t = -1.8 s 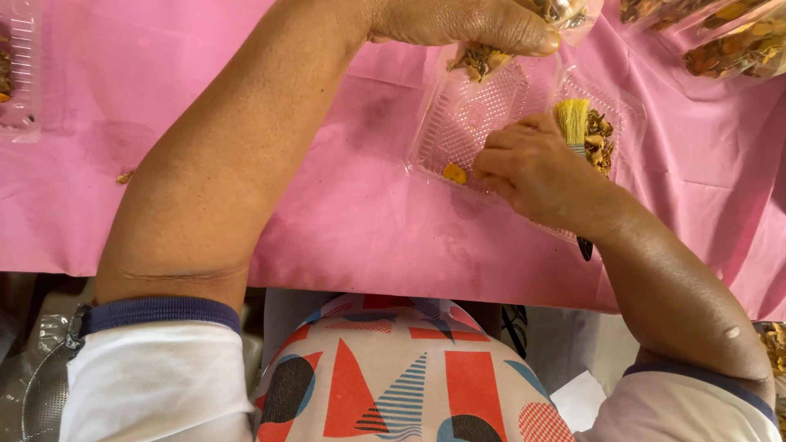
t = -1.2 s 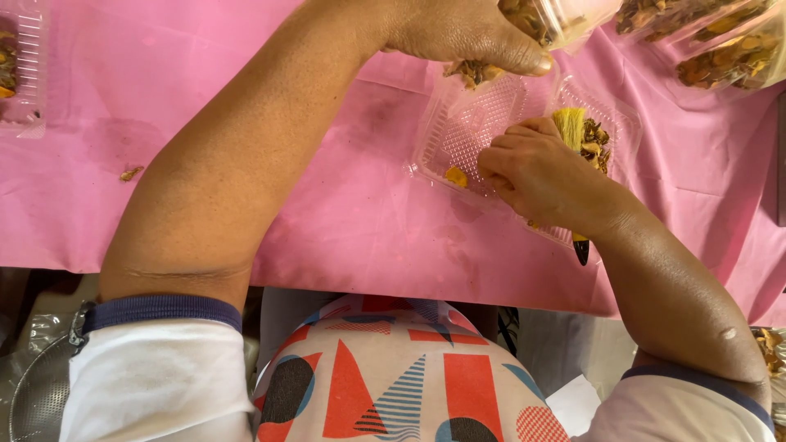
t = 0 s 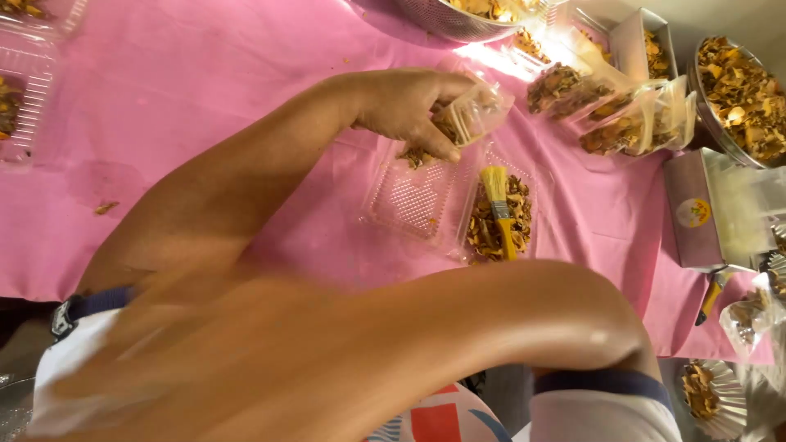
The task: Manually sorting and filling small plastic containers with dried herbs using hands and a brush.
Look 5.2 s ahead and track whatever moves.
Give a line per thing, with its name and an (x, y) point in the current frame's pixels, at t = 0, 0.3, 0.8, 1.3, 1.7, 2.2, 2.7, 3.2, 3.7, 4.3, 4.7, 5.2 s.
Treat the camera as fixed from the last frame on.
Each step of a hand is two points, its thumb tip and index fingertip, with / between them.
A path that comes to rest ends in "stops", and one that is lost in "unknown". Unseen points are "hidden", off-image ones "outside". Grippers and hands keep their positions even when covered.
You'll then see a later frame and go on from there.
small clear zip bag of dried herbs: (454, 123) (449, 88) (460, 95) (470, 55) (488, 113) (524, 99) (523, 88) (510, 91) (483, 83) (485, 92) (489, 96) (491, 105)
left hand: (449, 156)/(488, 102) (457, 129)/(487, 45) (472, 130)/(505, 31) (487, 109)/outside (495, 102)/(491, 67) (526, 60)/(520, 60) (505, 46)/(513, 28) (495, 59)/(492, 30) (497, 49)/(498, 42) (508, 62)/(510, 58) stops
right hand: (474, 163)/(456, 142) (465, 156)/(460, 133) (466, 158)/(486, 131) (542, 151)/(570, 124) (532, 85)/(523, 71) (554, 70)/(556, 45) (571, 44)/(561, 54) (545, 48)/(541, 59) (540, 67)/(557, 60) (524, 117)/(525, 70) (512, 132)/(530, 120) (525, 124)/(522, 100)

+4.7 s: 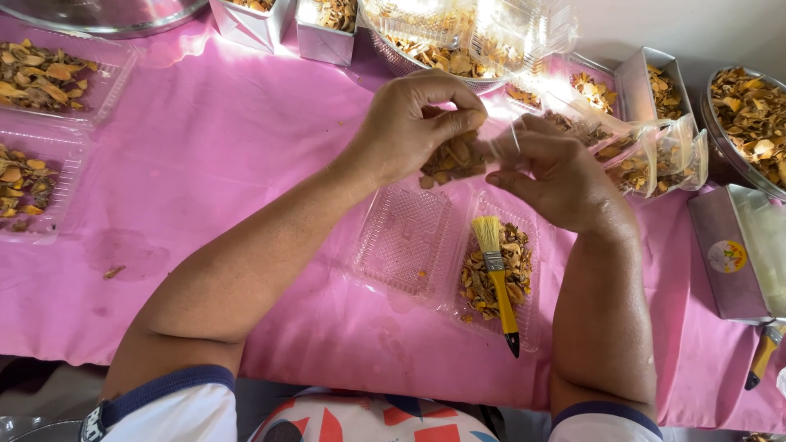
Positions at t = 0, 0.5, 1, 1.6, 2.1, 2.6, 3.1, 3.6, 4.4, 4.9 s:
small clear zip bag of dried herbs: (459, 152) (462, 161) (469, 169) (463, 170) (483, 171) (476, 176) (481, 169) (480, 159) (477, 151) (475, 149)
left hand: (477, 123)/(479, 116) (476, 120)/(478, 115) (489, 130)/(491, 128) (488, 133)/(489, 133) (486, 148)/(487, 137) (484, 147)/(481, 147) (484, 145)/(485, 138) (477, 129)/(481, 125) (472, 126)/(471, 118) (469, 119)/(469, 116)
right hand: (489, 185)/(505, 173) (500, 177)/(494, 155) (506, 185)/(510, 180) (497, 184)/(499, 175) (507, 150)/(514, 145) (489, 150)/(510, 117) (498, 144)/(527, 123) (485, 137)/(493, 126) (514, 125)/(520, 113) (514, 119)/(520, 110)

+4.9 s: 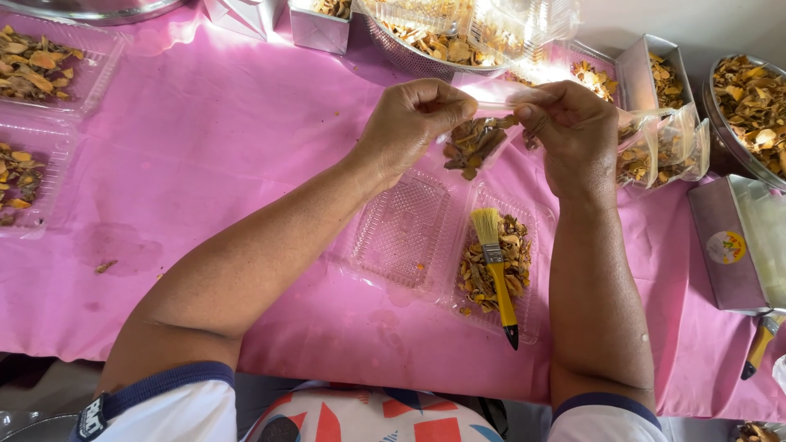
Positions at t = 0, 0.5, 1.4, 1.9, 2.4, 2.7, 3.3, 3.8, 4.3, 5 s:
small clear zip bag of dried herbs: (476, 139) (480, 134) (550, 115) (609, 164) (615, 154) (608, 160) stops
yellow-handled brush: (496, 274) (496, 274) (496, 274) (496, 274) (496, 274) (496, 274) (496, 274) (444, 253) (521, 224) (511, 201)
open clear clamshell container: (447, 247) (447, 247) (447, 247) (447, 247) (447, 247) (447, 247) (432, 224) (395, 213) (401, 221) (404, 216)
pile of dried herb bits: (494, 263) (494, 263) (494, 263) (494, 263) (494, 263) (494, 263) (474, 255) (441, 239) (447, 249) (451, 251)
left hand: (471, 108)/(471, 105) (467, 110)/(468, 99) (462, 102)/(468, 56) (419, 224)/(420, 220) (400, 298)/(420, 309) (397, 303)/(423, 310) (400, 306)/(414, 316) (393, 282)/(404, 274) (396, 293)/(403, 309) (411, 286)/(414, 299)
right hand: (517, 108)/(522, 99) (517, 108)/(524, 107) (581, 97)/(589, 100) (643, 151)/(642, 156) (654, 153)/(662, 159) (613, 141)/(657, 147) (517, 206)/(513, 196) (470, 300)/(435, 295) (543, 235)/(555, 228) (525, 201)/(516, 190)

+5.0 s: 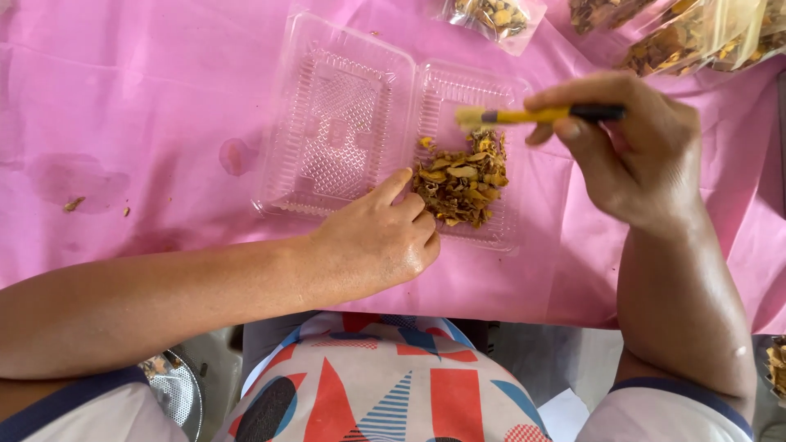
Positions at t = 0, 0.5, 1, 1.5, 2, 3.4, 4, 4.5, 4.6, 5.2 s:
yellow-handled brush: (538, 115) (571, 158) (514, 171) (498, 170) (659, 206) (693, 130) (673, 90) (694, 93) (694, 93) (661, 96)
pile of dried herb bits: (459, 180) (465, 194) (461, 200) (460, 203) (466, 214) stops
narrow dried herb slice: hidden hidden hidden hidden hidden (483, 112) (480, 88) (479, 96) (479, 98) (478, 106)
left hand: (414, 222)/(418, 236) (409, 214)/(417, 235) (402, 217)/(415, 235) (401, 216)/(413, 236) (411, 217)/(414, 234) (468, 121)/(474, 55) (458, 105)/(474, 14) (461, 99)/(462, 115) (439, 126)/(447, 136) (434, 170)/(444, 191)
right hand: (558, 111)/(546, 95) (565, 159)/(561, 135) (523, 159)/(511, 138) (526, 168)/(512, 142) (652, 179)/(634, 138) (721, 78)/(704, 71) (726, 47)/(707, 66) (741, 41)/(723, 49) (742, 39)/(700, 60) (735, 46)/(689, 58)

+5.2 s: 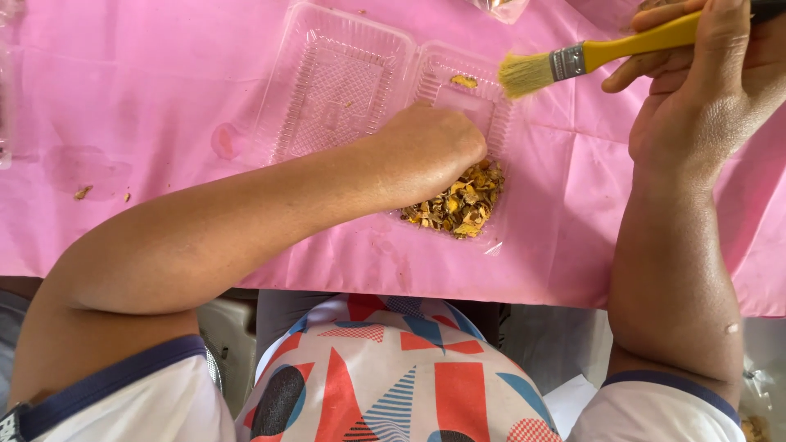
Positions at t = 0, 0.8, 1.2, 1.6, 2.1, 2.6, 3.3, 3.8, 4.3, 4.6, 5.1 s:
yellow-handled brush: (626, 47) (552, 97) (558, 99) (570, 120) (594, 51) (640, 46) (590, 61) (588, 64) (576, 93) (599, 60) (681, 33)
broad dried herb slice: hidden (436, 78) (439, 70) (437, 80) (438, 57) (447, 69) (457, 83) stops
small dried herb piece: hidden hidden hidden hidden hidden hidden hidden hidden (449, 79) (450, 86) (465, 69)
left hand: (428, 153)/(438, 174) (443, 87)/(443, 78) (442, 80)/(441, 64) (437, 86)/(442, 77) (439, 67)/(444, 47) (443, 83)/(439, 98) (424, 159)/(433, 173) (451, 162)/(461, 175) (454, 104)/(465, 69) (447, 99)/(451, 74) (449, 65)/(461, 78)
right hand: outside/(690, 13) (625, 82)/(616, 78) (646, 84)/(626, 75) (653, 88)/(645, 86) (690, 36)/(676, 39) outside/(721, 13) (647, 22)/(640, 33) (636, 29)/(632, 41) (669, 69)/(661, 65) (706, 20)/(687, 29) outside/(771, 12)

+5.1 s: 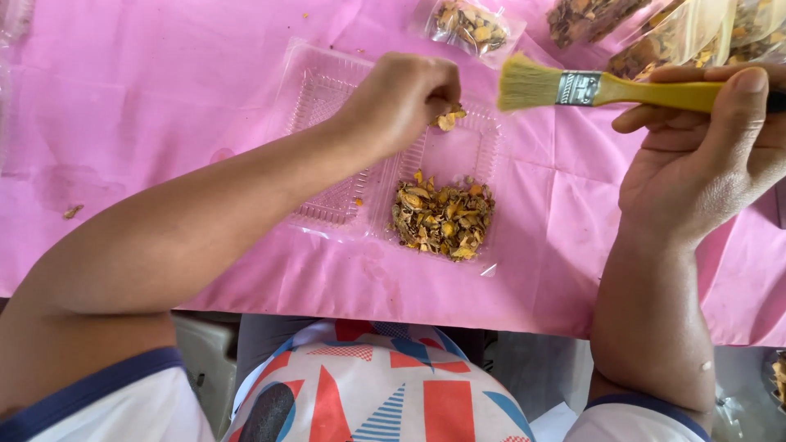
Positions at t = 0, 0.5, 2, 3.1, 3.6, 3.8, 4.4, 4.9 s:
yellow-handled brush: (645, 93) (638, 98) (647, 105) (629, 104) (617, 105) (598, 100) (627, 89) (603, 97)
small orange herb piece: hidden hidden (463, 173) (375, 52) (433, 76) (462, 89) (464, 134) (464, 134)
left hand: (442, 106)/(453, 118) (423, 136)/(430, 155) (462, 170)/(467, 171) (377, 27)/(376, 35) (387, 47)/(402, 60) (458, 103)/(473, 102) (443, 125)/(452, 135) (449, 248)/(449, 254)
right hand: (749, 78)/(717, 81) (737, 86)/(678, 93) (750, 106)/(702, 97) (709, 92)/(698, 93) (695, 94)/(686, 91) (689, 87)/(684, 86) (719, 76)/(690, 76) (684, 82)/(636, 88)

